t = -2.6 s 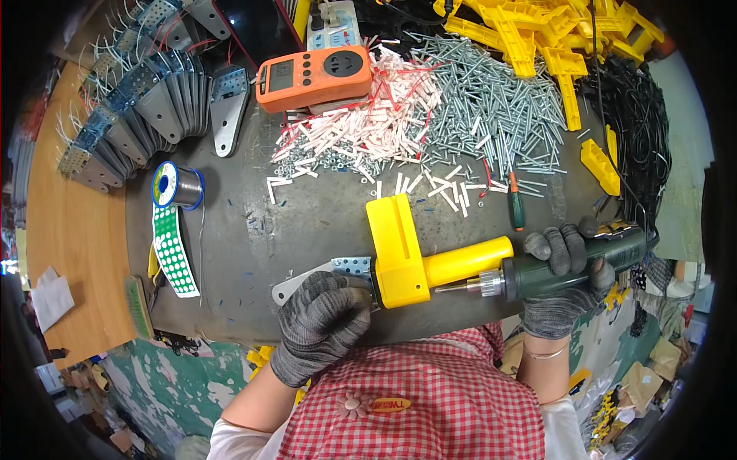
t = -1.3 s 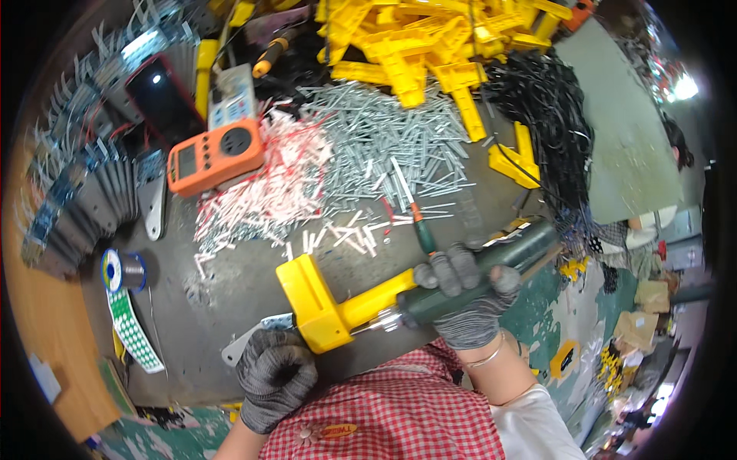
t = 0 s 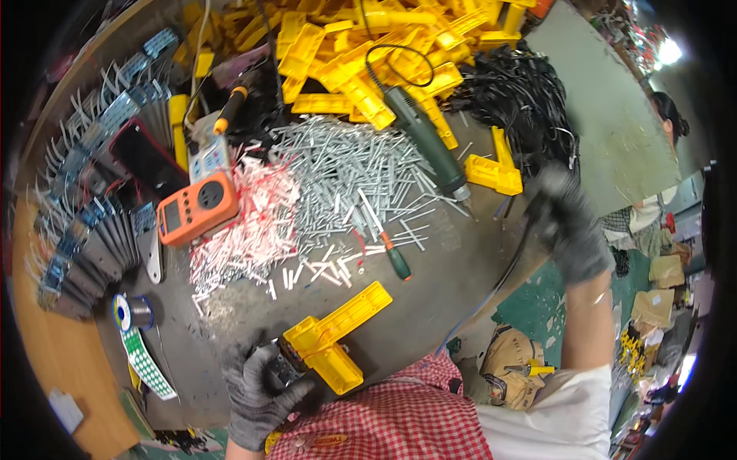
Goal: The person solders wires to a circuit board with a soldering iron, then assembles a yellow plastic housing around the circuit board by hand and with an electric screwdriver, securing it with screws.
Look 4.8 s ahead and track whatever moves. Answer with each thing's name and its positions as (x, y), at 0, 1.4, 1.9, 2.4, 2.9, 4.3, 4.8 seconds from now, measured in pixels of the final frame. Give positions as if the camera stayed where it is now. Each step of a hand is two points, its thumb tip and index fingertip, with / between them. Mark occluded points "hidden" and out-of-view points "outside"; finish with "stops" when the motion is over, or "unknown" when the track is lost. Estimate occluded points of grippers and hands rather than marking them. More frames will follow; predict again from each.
black power cord: (510, 267) (422, 236) (412, 244) stops
left hand: (309, 384)/(271, 350) (288, 314)/(279, 295) (295, 330)/(291, 311) (290, 334)/(287, 315) (294, 340)/(289, 319) (289, 317)/(283, 297) (312, 345)/(312, 315)
right hand: (546, 184)/(542, 190) (312, 294)/(309, 288) (301, 308)/(304, 303) (314, 318)/(315, 310) (312, 328)/(313, 317) (308, 301)/(308, 303) (308, 328)/(302, 308)

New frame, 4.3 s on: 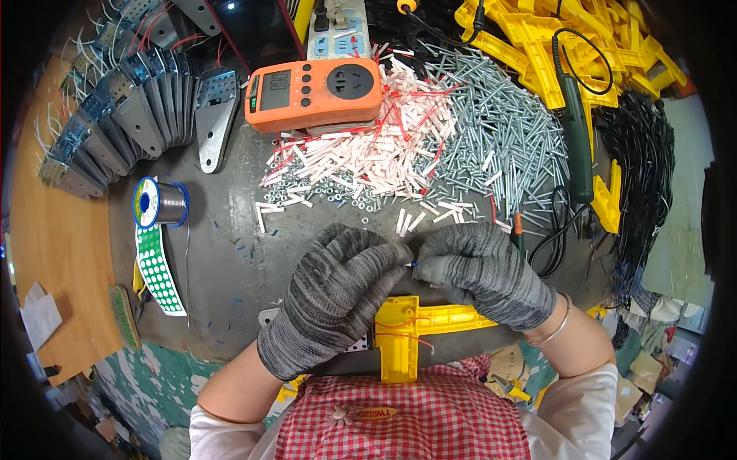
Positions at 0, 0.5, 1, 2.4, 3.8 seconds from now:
left hand: (394, 275)/(400, 250) (408, 315)/(430, 284) (418, 314)/(422, 260) (420, 190)/(409, 175) (382, 348)/(373, 332)
right hand: (427, 264)/(415, 263) (425, 299)/(407, 266) (442, 308)/(436, 281) (462, 288)/(453, 264) (447, 320)/(451, 288)

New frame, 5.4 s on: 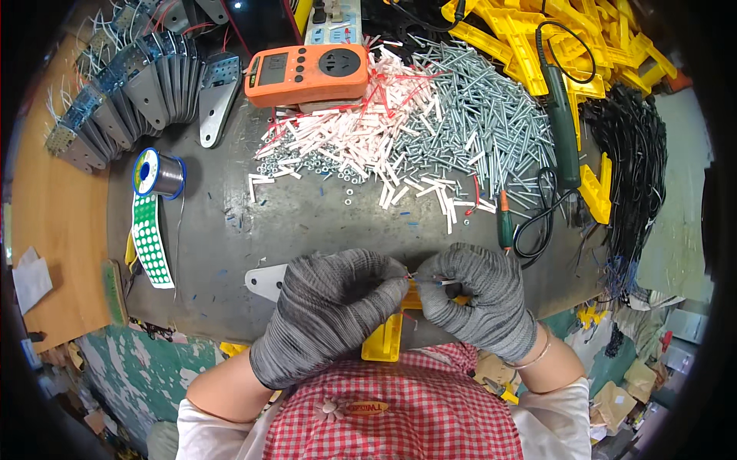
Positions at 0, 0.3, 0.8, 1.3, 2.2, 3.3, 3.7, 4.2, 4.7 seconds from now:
yellow plastic housing with metal plate: (389, 322) (389, 322) (389, 322) (389, 322) (389, 322) (387, 288) stops
left hand: (398, 292)/(392, 277) (402, 299)/(397, 280) (408, 293)/(402, 285) (395, 287)/(391, 273) (395, 297)/(403, 281) (377, 340)/(398, 315) (387, 348)/(402, 316) (394, 333)/(403, 315) (396, 339)/(405, 314)
right hand: (421, 295)/(425, 276) (420, 301)/(420, 276) (432, 316)/(411, 274) (420, 291)/(415, 270) (408, 240)/(413, 243) (419, 351)/(412, 331) (426, 329)/(420, 322) (426, 326)/(429, 312) (429, 334)/(431, 320)

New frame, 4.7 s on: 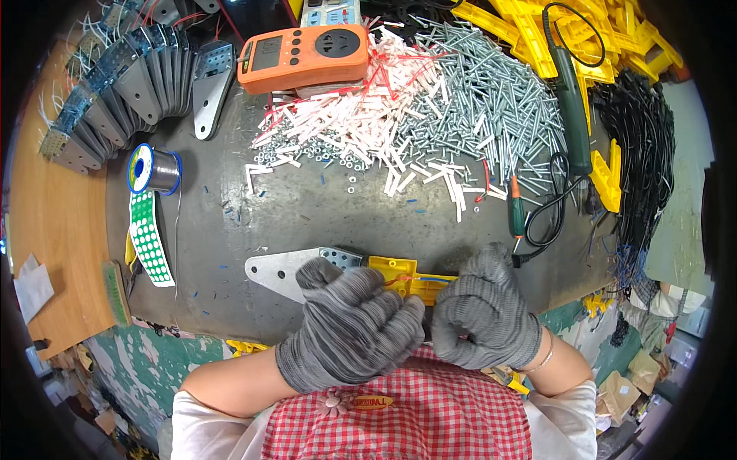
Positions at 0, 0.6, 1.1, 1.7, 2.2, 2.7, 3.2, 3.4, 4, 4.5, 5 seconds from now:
black power cord: (546, 220) (547, 219) (546, 219) (546, 219) (546, 219) (546, 222) (547, 223) (546, 223) (547, 223) (497, 267) (497, 267)
left hand: (404, 334)/(414, 308) (394, 338)/(410, 313) (401, 320)/(397, 297) (395, 350)/(407, 314) (399, 331)/(396, 316) (401, 324)/(395, 313) (394, 329)/(392, 309) (395, 328)/(401, 310) (386, 342)/(402, 311) (312, 290)/(320, 250) (203, 343)/(195, 330)
right hand: (439, 328)/(441, 314) (449, 308)/(444, 290) (437, 319)/(440, 309) (434, 332)/(433, 324) (429, 332)/(421, 314) (416, 326)/(423, 313) (433, 318)/(426, 321) (423, 318)/(416, 298) (430, 326)/(426, 298) (429, 74)/(439, 33) outside

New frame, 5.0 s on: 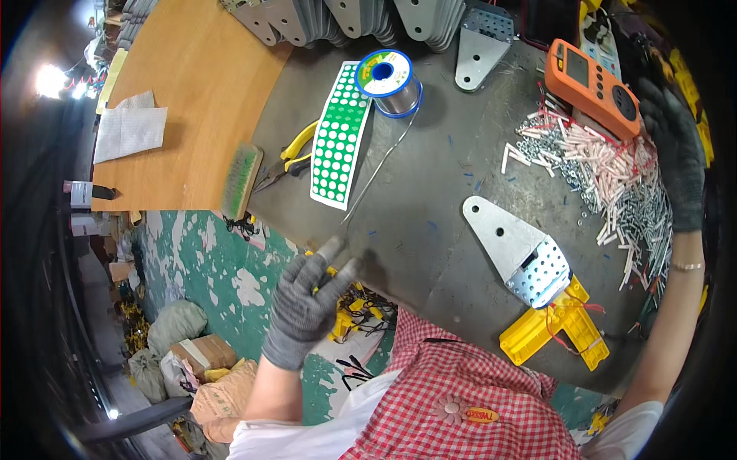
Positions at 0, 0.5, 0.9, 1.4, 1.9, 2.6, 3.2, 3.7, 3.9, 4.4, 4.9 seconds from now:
soldering iron with black and orange handle: hidden hidden (696, 241) (679, 243) (678, 248) (662, 304) (661, 301) (662, 298) (661, 302) (672, 297) (661, 312)
solder wire on blue spool: (389, 83) (436, 98) (477, 102) (507, 109) (594, 153) (556, 155) (413, 95) (437, 93) (437, 93) (481, 115) (502, 128)
left hand: (339, 282)/(346, 267) (509, 344)/(532, 327) (550, 328)/(584, 311) (562, 327)/(589, 308) (545, 366)/(576, 355) (523, 365)/(544, 352) (436, 194)/(439, 178) (513, 319)/(551, 304) (470, 252)/(490, 234) (488, 331)/(506, 325) (518, 363)/(539, 345)
right hand: (677, 104)/(657, 76) (660, 99)/(666, 74) (692, 199)/(678, 192) (662, 208)/(653, 190) (670, 205)/(653, 196) (656, 248)/(638, 239) (654, 245)/(636, 237) (660, 255)/(647, 252) (641, 284)/(654, 268) (685, 261)/(664, 267) (660, 262)/(642, 247)

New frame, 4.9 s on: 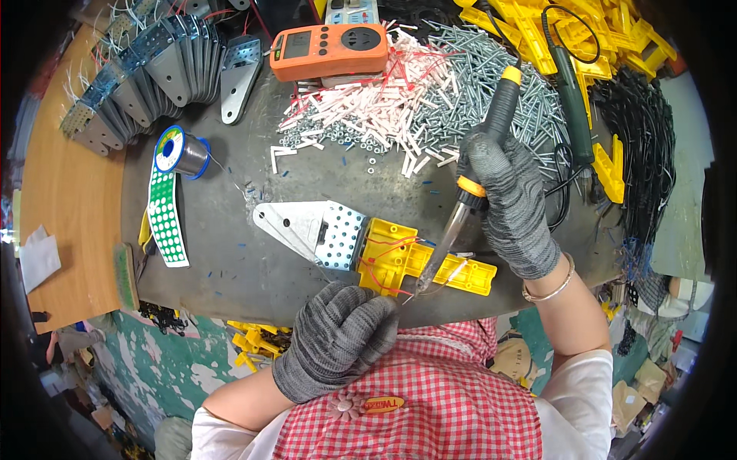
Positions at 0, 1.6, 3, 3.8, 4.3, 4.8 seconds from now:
yellow plastic housing with metal plate: (387, 253) (379, 251) (401, 285) (395, 279) (394, 278) (373, 262)
black power cord: (561, 209) hidden hidden (547, 202) stops
soldering iron with black and orange handle: (471, 187) outside stops
small white insulating sleeve: (464, 255) hidden hidden (403, 261) (403, 254) (406, 250)
small white insulating sleeve: (457, 270) (457, 270) (457, 270) (457, 270) (457, 270) (413, 278)
left hand: (391, 326)/(391, 301) (381, 267)/(377, 217) (422, 242)/(408, 228) (387, 276)/(387, 255) (382, 272)/(382, 249) (378, 292)/(379, 273)
right hand: (472, 144)/(455, 147) (476, 120)/(466, 102) (435, 243)/(437, 225) (422, 269)/(409, 257) (455, 274)/(443, 259) (424, 292)/(419, 274)

